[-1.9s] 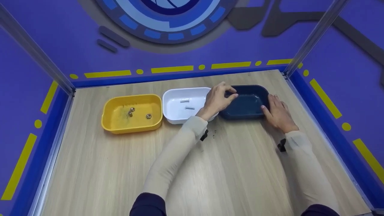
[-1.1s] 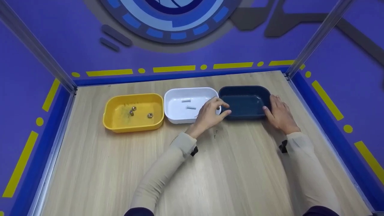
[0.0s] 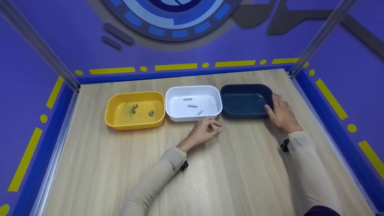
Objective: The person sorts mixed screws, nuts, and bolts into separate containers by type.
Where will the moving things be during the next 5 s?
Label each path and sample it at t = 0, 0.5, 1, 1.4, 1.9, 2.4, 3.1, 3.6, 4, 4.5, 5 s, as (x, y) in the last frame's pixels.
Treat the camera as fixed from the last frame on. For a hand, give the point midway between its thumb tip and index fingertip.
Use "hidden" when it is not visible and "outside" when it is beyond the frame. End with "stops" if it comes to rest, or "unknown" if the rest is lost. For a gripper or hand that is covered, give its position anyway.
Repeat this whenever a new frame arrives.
small dark screw: hidden hidden hidden hidden (217, 135) (218, 134) (229, 128) (236, 121) (242, 115) (245, 106) (248, 94)
left hand: (223, 131) (219, 135) (219, 136) (219, 137) (220, 137) (221, 135) (231, 130) (238, 123) (243, 117) (246, 108) (249, 97)

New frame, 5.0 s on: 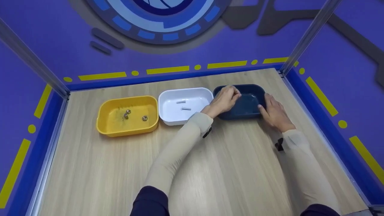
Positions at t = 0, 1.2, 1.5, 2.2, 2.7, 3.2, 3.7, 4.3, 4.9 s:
small dark screw: (241, 95) hidden hidden hidden hidden (223, 101) stops
left hand: (242, 97) (241, 87) (241, 89) (238, 100) (237, 107) (234, 117) (227, 126) (218, 133) (216, 134)

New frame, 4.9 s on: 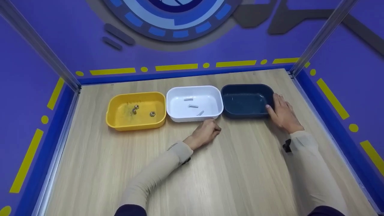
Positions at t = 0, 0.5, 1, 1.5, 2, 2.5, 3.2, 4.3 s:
small dark screw: (220, 130) (220, 130) (221, 129) (234, 119) (240, 107) (249, 96) (254, 86) hidden
left hand: (222, 133) (222, 135) (222, 132) (235, 121) (242, 110) (250, 98) (255, 89) (250, 101)

